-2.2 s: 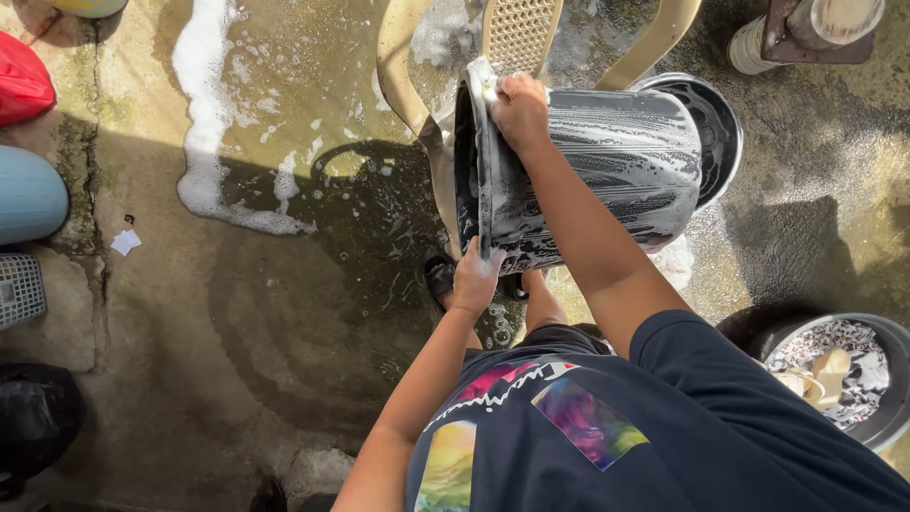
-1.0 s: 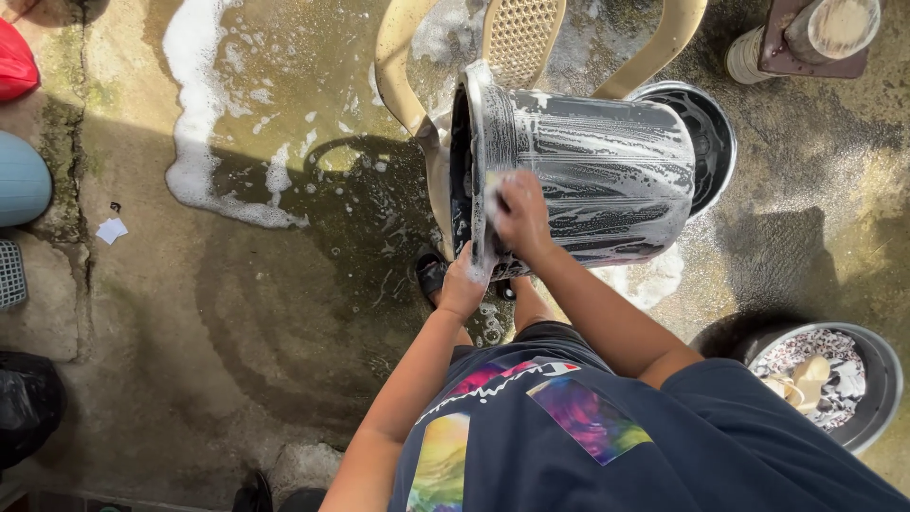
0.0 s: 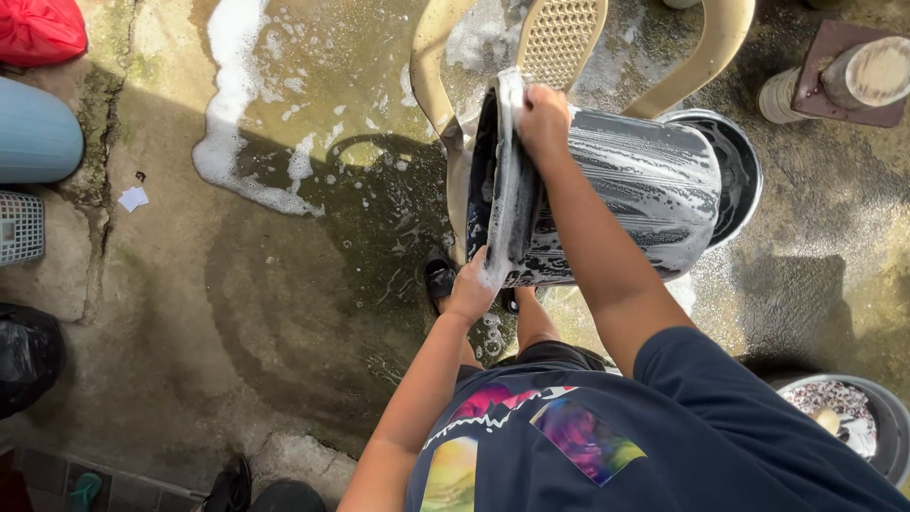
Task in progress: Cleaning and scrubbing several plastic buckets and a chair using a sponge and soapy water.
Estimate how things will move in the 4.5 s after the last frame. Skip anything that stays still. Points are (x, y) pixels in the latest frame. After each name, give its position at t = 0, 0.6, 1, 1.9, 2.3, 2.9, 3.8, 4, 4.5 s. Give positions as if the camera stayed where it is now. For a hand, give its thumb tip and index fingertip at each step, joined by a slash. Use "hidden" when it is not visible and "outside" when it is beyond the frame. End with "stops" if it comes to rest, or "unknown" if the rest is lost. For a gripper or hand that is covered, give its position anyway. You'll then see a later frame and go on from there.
yellow and green sponge: (522, 108) (505, 190) (508, 128) (507, 182) (521, 156) (533, 153) (538, 103) (532, 134) (691, 217)
left hand: (503, 266)/(482, 244) (508, 219)/(496, 189) (511, 220)/(497, 187) (493, 236)/(479, 225) (498, 240)/(479, 220) (521, 237)/(499, 223) (513, 255)/(488, 229) (514, 244)/(492, 220) (519, 241)/(500, 224)
right hand: (519, 99)/(522, 101) (507, 188)/(512, 182) (509, 121)/(511, 127) (500, 178)/(508, 180) (516, 173)/(523, 167) (524, 169)/(530, 162) (535, 106)/(547, 112) (532, 139)/(537, 143) (672, 213)/(678, 220)

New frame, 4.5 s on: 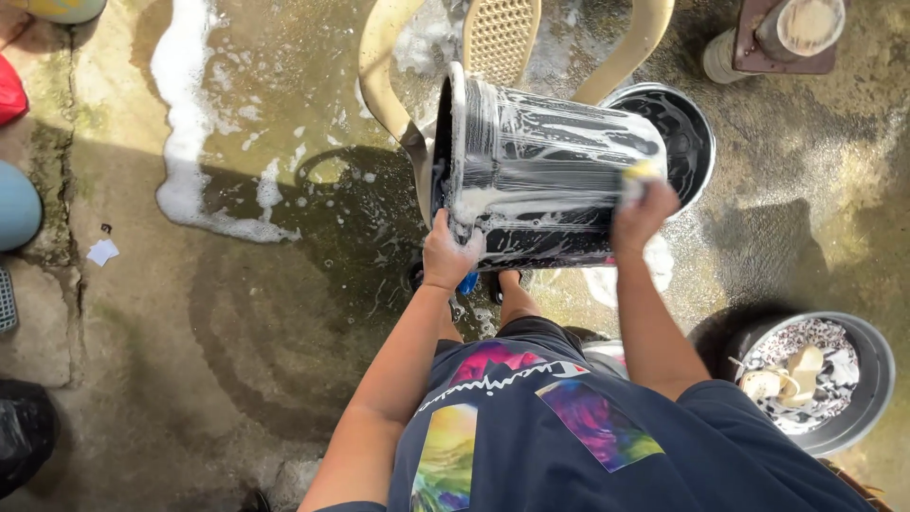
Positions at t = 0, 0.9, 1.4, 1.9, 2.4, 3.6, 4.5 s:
black plastic bucket: (552, 176) (552, 180) (550, 188) (544, 209) (550, 206) (537, 193) (536, 203)
yellow and green sponge: (640, 176) (446, 204) (454, 217) (454, 114) (457, 196) (459, 202) (606, 198)
left hand: (478, 227)/(458, 213) (479, 249)/(452, 228) (487, 251)/(464, 231) (475, 274)/(453, 251) (488, 281)/(465, 253) (483, 252)/(453, 219) (477, 228)/(442, 186)
right hand: (622, 175)/(628, 181) (452, 219)/(457, 199) (465, 222)/(454, 208) (446, 118)/(445, 105) (453, 202)/(453, 169) (452, 216)/(461, 182) (595, 208)/(602, 196)

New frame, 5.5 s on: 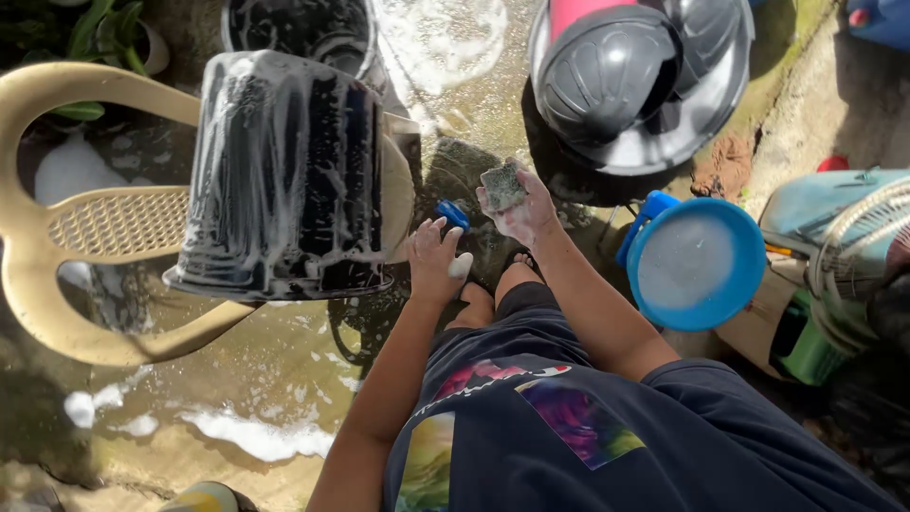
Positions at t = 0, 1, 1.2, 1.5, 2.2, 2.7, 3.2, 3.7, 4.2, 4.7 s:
black plastic bucket: (289, 178) (289, 178) (289, 178) (289, 178) (280, 129) (303, 161) (322, 204) (310, 206) (294, 206) (322, 186)
yellow and green sponge: (502, 186) (610, 199) (629, 190) (594, 187) (408, 169) (257, 265) (292, 199) (211, 144) (213, 172) (258, 301)
left hand: (465, 257)/(459, 232) (576, 226)/(575, 209) (577, 226)/(575, 211) (575, 225)/(571, 213) (454, 169)/(438, 153) (273, 280)/(255, 271) (294, 306)/(306, 300) (294, 312)/(309, 306) (303, 314)/(322, 305) (253, 300)/(262, 288)
right hand: (519, 170)/(503, 163) (617, 214)/(611, 195) (636, 194)/(643, 185) (683, 188)/(669, 187) (422, 148)/(399, 136) (253, 271)/(241, 256) (305, 212)/(285, 197) (216, 168)/(201, 143) (218, 173)/(202, 165) (276, 298)/(244, 298)

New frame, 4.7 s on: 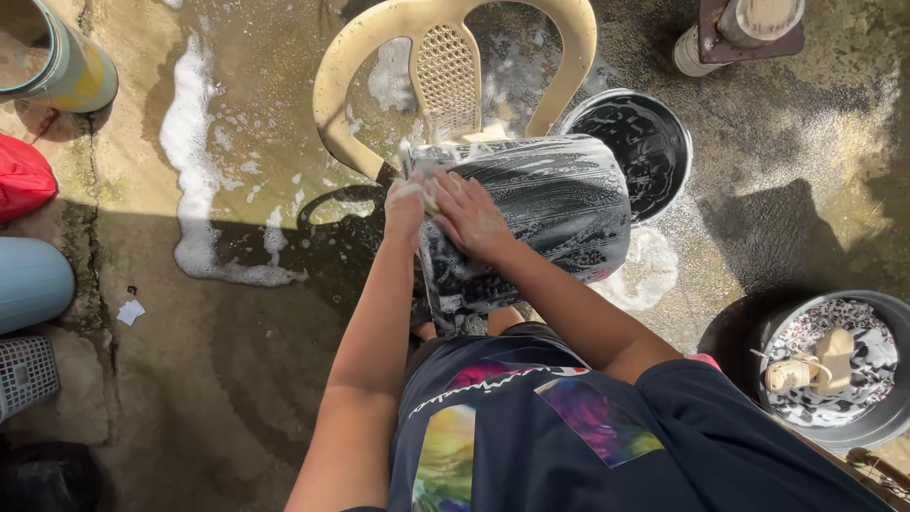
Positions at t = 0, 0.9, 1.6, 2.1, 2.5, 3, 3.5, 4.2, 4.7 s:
black plastic bucket: (518, 222) (514, 202) (505, 203) (508, 201) (507, 195) (512, 232) (528, 221) (525, 222) (535, 219)
yellow and green sponge: (431, 196) (424, 133) (424, 188) (423, 162) (435, 240) (426, 150) (447, 161) (499, 179) (477, 195)
left hand: (420, 175)/(426, 176) (429, 228)/(431, 230) (419, 222)/(421, 220) (418, 207)/(424, 206) (423, 190)/(429, 201) (446, 278)/(437, 273) (462, 255)/(449, 230) (459, 249)/(436, 235) (463, 253)/(440, 239)
right hand: (437, 216)/(432, 180) (426, 136)/(430, 134) (427, 195)/(434, 193) (424, 183)/(432, 183) (436, 258)/(437, 252) (432, 154)/(434, 151) (448, 177)/(450, 171) (502, 189)/(507, 193) (486, 209)/(490, 203)

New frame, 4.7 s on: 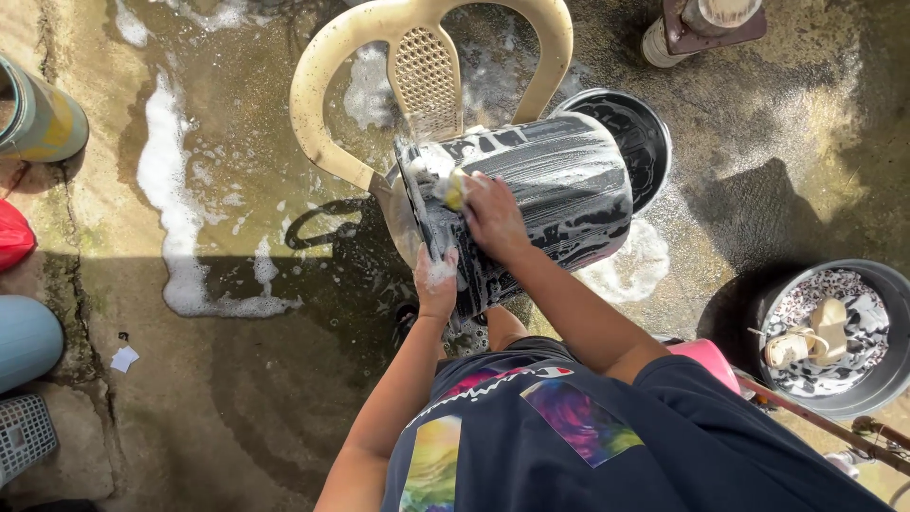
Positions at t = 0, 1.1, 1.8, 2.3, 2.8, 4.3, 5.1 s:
black plastic bucket: (518, 206) (493, 206) (498, 220) (498, 221) (507, 209) (511, 216) (491, 225)
yellow and green sponge: (458, 191) (423, 201) (530, 172) (577, 165) (453, 218) (571, 159) (562, 168)
left hand: (451, 252)/(427, 241) (423, 231)/(407, 219) (440, 288)/(413, 271) (425, 207)/(419, 198) (437, 271)/(433, 257) (429, 187)/(409, 182) (421, 264)/(411, 263)
right hand: (469, 203)/(472, 197) (431, 215)/(431, 207) (533, 184)/(533, 181) (580, 176)/(591, 147) (454, 236)/(441, 201) (561, 173)/(572, 146) (557, 174)/(561, 150)

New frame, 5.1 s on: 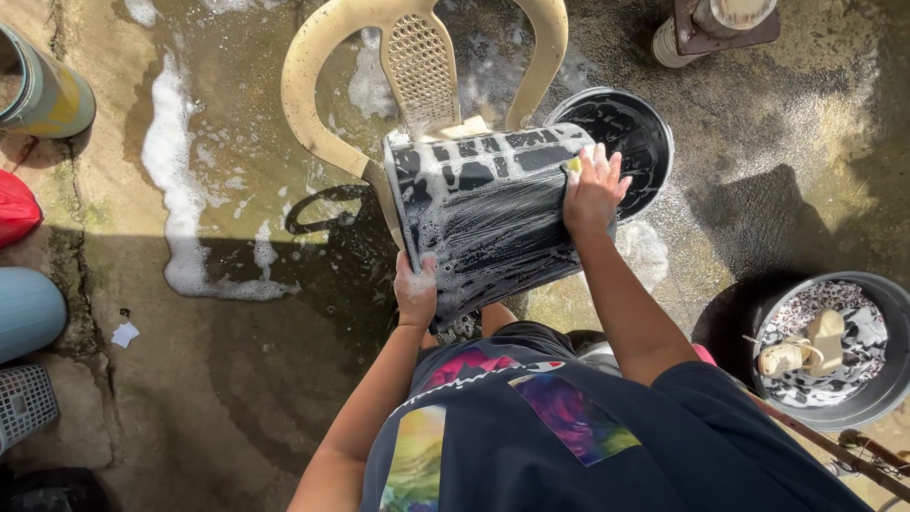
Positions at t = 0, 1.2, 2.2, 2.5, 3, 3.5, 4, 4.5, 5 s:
black plastic bucket: (500, 220) (496, 204) (500, 213) (496, 209) (494, 208) (495, 211) (490, 202) (488, 213) (486, 217)
yellow and green sponge: (576, 166) (590, 157) (433, 198) (419, 178) (428, 196) (382, 172) (417, 182) (413, 182) (518, 149)
left hand: (429, 256)/(419, 255) (431, 224)/(427, 222) (427, 240)/(407, 229) (417, 227)/(400, 224) (411, 226)/(396, 219) (419, 233)/(404, 224) (417, 228)/(400, 216) (409, 224)/(395, 216) (408, 229)/(392, 218)
right hand: (570, 172)/(576, 148) (583, 165)/(604, 143) (442, 215)/(434, 201) (413, 197)/(409, 186) (437, 211)/(423, 203) (381, 171)/(386, 162) (417, 196)/(413, 192) (413, 195)/(405, 187) (529, 154)/(521, 140)

